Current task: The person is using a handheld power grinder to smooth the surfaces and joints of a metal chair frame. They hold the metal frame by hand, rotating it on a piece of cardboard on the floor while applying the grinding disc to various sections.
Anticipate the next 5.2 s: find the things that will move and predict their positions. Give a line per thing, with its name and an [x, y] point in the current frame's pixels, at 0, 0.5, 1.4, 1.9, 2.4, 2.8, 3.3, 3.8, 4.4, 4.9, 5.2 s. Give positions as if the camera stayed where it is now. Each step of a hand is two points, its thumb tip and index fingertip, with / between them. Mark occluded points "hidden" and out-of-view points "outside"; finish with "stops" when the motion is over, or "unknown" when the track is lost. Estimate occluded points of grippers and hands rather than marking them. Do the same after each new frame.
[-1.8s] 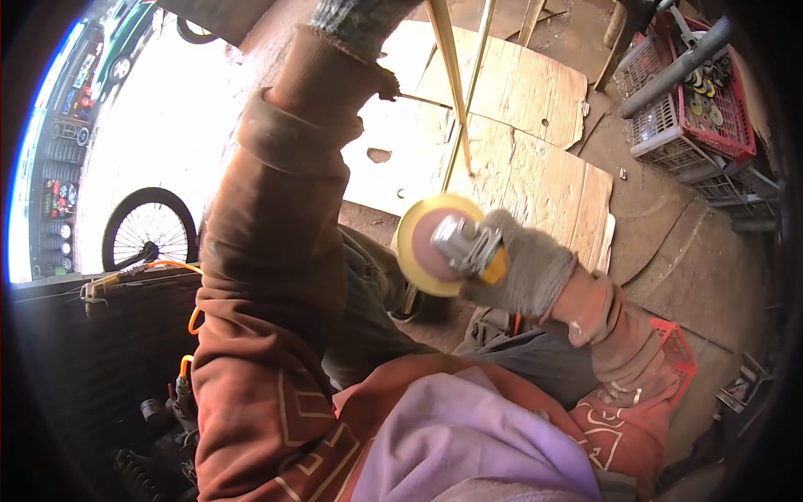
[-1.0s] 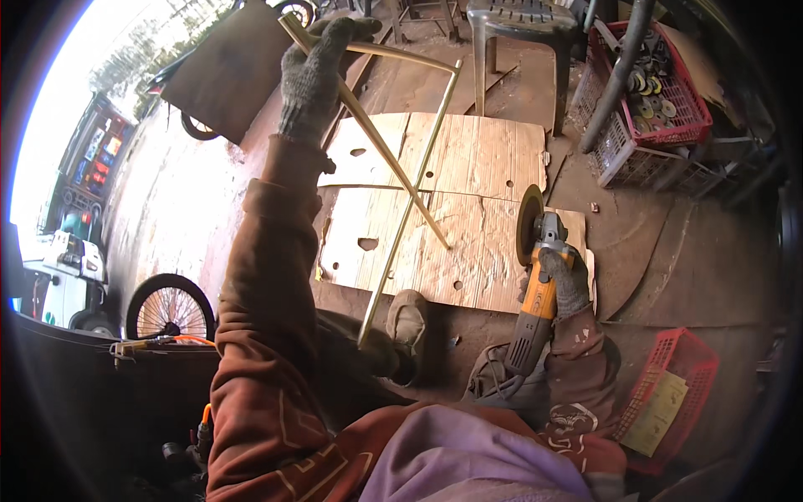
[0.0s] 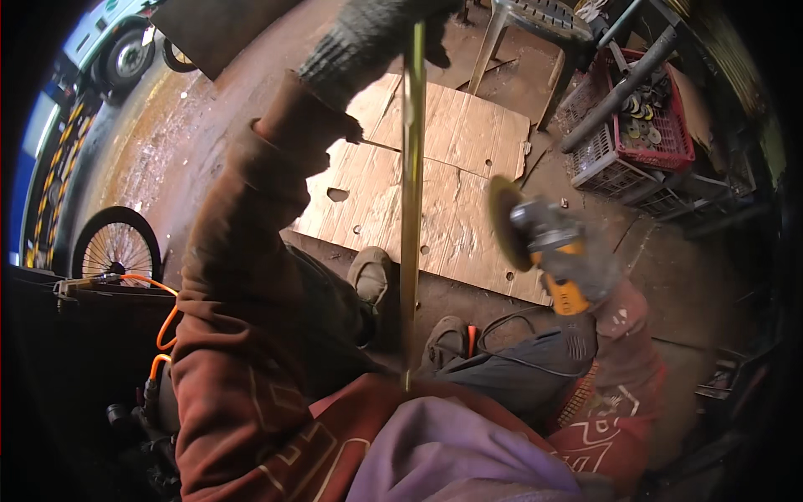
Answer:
yellow angle grinder: [562, 264] [489, 271] [476, 272] [484, 269] [475, 260] [468, 238] [464, 255] [578, 305] [634, 323] [633, 333] [588, 327]
gold metal chair frame: [413, 176] [489, 296] [483, 302] [489, 297] [436, 221] [395, 205] [394, 209] [396, 191] [450, 161] [444, 186] [471, 225]
left hand: outside/[463, 3] [631, 147]/[608, 122] [632, 182]/[619, 165] [633, 177]/[619, 161] [585, 79]/[575, 91] [515, 59]/[496, 65] [507, 59]/[489, 54] [516, 33]/[491, 36] [568, 58]/[541, 47] [565, 80]/[517, 74] [528, 139]/[462, 125]
right hand: [541, 257]/[540, 229] [472, 306]/[464, 267] [474, 308]/[469, 263] [476, 310]/[474, 263] [452, 292]/[461, 246] [449, 264]/[460, 225] [443, 277]/[470, 236] [565, 298]/[575, 263] [641, 305]/[648, 293] [635, 313]/[648, 296] [572, 326]/[591, 288]

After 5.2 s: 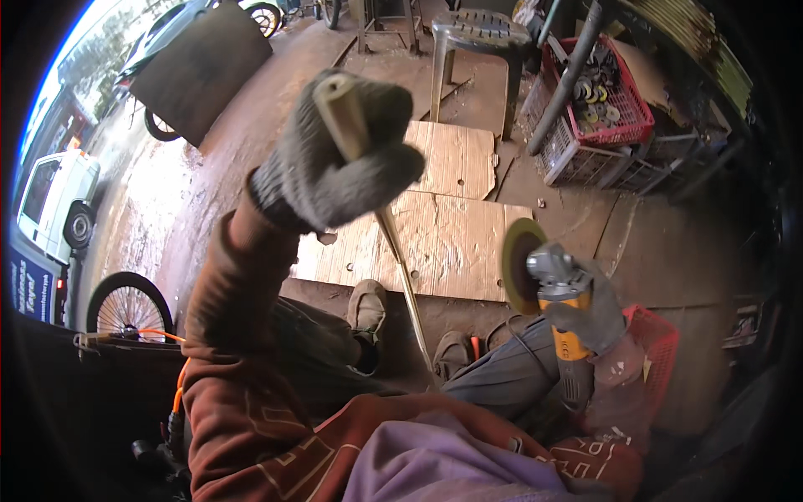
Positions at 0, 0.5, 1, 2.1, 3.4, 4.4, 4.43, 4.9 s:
yellow angle grinder: [565, 307] [491, 243] [487, 265] [512, 234] [550, 204] [541, 263] [536, 263] [477, 293]
gold metal chair frame: [389, 232] [357, 191] [420, 200] [497, 193] [495, 195] [348, 173] [339, 174] [378, 223]
left hand: [415, 157]/[369, 161] [309, 53]/[312, 56] [404, 99]/[417, 102] [534, 172]/[508, 164] [526, 176]/[517, 166] [405, 40]/[405, 37] [409, 46]/[415, 42] [450, 146]/[432, 158]
right hand: [547, 310]/[561, 271] [470, 264]/[489, 222] [470, 295]/[490, 247] [498, 255]/[519, 220] [533, 201]/[534, 195] [553, 233]/[540, 240] [547, 233]/[534, 240] [463, 286]/[470, 283]

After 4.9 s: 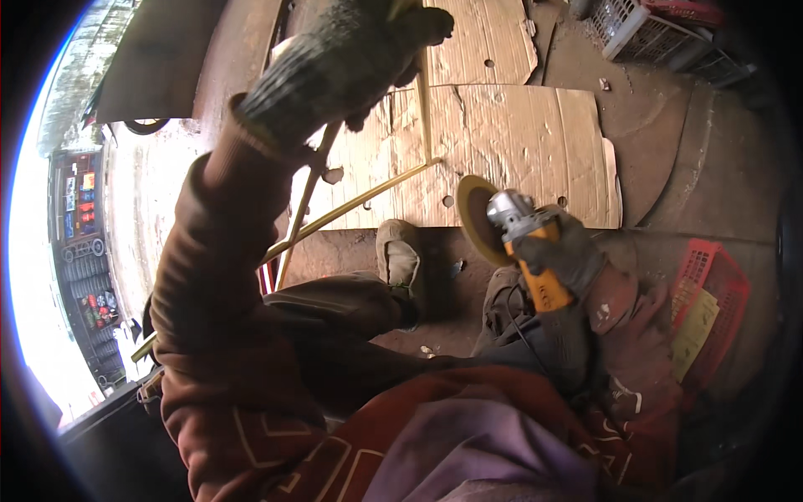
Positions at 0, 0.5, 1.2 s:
yellow angle grinder: [533, 251] [440, 233] [438, 219]
gold metal chair frame: [345, 207] [404, 117] [399, 125]
left hand: [446, 29]/[417, 58] [420, 30]/[405, 55] [388, 33]/[378, 48]
right hand: [513, 243]/[523, 231] [421, 223]/[437, 211] [421, 211]/[431, 200]

